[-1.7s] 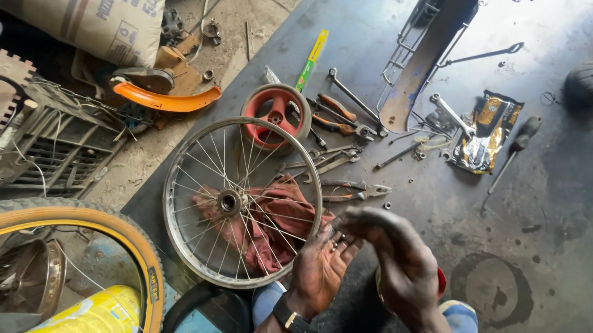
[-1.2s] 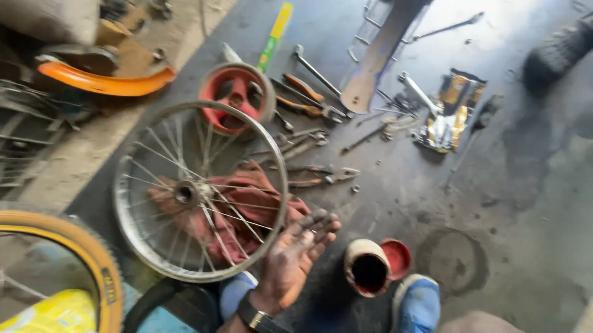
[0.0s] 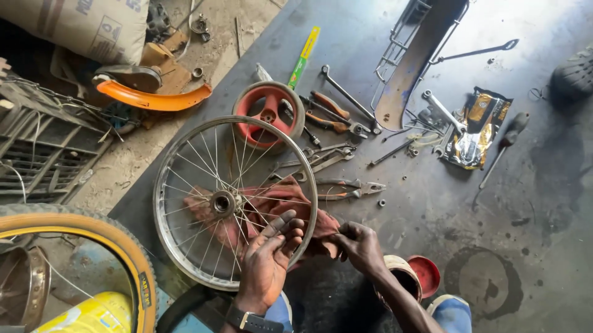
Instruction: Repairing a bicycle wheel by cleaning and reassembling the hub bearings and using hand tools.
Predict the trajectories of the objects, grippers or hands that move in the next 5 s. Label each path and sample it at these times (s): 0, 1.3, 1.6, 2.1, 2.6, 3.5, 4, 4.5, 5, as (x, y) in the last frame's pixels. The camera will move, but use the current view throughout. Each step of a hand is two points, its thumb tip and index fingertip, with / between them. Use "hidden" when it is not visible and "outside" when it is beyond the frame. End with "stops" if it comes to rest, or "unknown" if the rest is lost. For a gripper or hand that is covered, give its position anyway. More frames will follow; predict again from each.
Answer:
left hand: (285, 234)/(295, 212) (316, 255)/(326, 231) (317, 256)/(327, 234) (320, 254)/(331, 235) (313, 255)/(324, 240) (303, 256)/(314, 240) (317, 273)/(313, 237) stops
right hand: (329, 232)/(337, 238) (328, 231)/(333, 230) (333, 221)/(343, 233) (342, 212)/(345, 215) (357, 150)/(348, 142) (352, 169)/(350, 167) (325, 224)/(327, 224) (322, 228)/(328, 224) (320, 223)/(330, 220)

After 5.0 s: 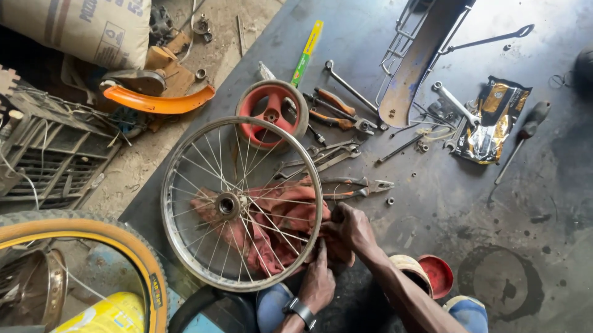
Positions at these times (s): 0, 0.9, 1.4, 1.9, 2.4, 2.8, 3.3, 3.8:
right hand: (326, 224)/(337, 221) (331, 247)/(328, 227) (332, 250)/(331, 238) (336, 259)/(330, 243) (332, 258)/(332, 234) (336, 264)/(336, 243) (334, 250)/(333, 234) (334, 239)/(335, 238)

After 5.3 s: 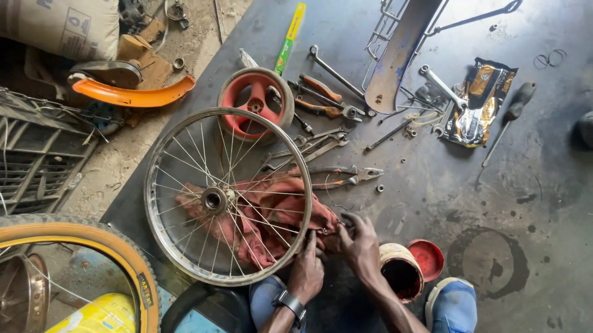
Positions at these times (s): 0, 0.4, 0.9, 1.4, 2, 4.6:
red cloth rag: (261, 217) (259, 215) (259, 219) (258, 219) (259, 217) (273, 235)
right hand: (340, 224)/(343, 213) (341, 231)/(340, 222) (324, 259)/(323, 235) (327, 267)/(323, 239) (322, 253)/(323, 238) unknown

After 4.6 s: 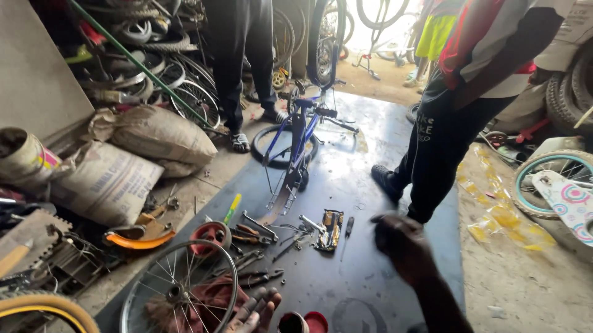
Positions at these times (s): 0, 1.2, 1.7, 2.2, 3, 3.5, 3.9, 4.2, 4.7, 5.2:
right hand: (385, 222)/(372, 222) (347, 297)/(342, 294) (341, 291)/(338, 294) (333, 281)/(327, 280) (248, 319)/(252, 322) (246, 324)/(252, 312) (238, 318)/(249, 306) (245, 312)/(258, 303) (255, 309)/(260, 305) (252, 308)/(259, 305)

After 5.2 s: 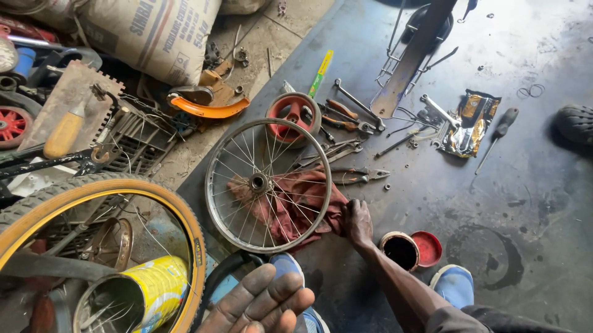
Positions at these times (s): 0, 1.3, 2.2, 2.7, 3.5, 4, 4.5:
right hand: (341, 209)/(349, 207) (344, 233)/(334, 219) (330, 224)/(351, 215) (348, 210)/(352, 210) outside outside outside

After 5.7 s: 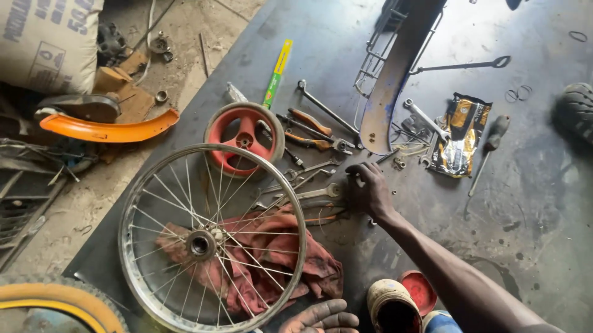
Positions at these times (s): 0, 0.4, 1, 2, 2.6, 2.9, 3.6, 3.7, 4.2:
red cloth rag: (258, 259) (258, 259) (248, 264) (256, 264) (253, 259) (249, 261) (248, 257) (246, 260) (240, 288)
left hand: (322, 322)/(340, 305) (317, 329)/(338, 308) outside/(309, 303) outside/(305, 313) outside/(307, 314) outside/(310, 314) outside/(304, 302) outside/(304, 302) (264, 330)/(293, 295)
right hand: (347, 177)/(348, 175) (341, 199)/(333, 192) (318, 269)/(322, 264) (303, 260)/(308, 245) (304, 259)/(308, 246) (304, 254)/(305, 240) (313, 257)/(315, 253) (312, 259)/(319, 255) (329, 331)/(325, 322)

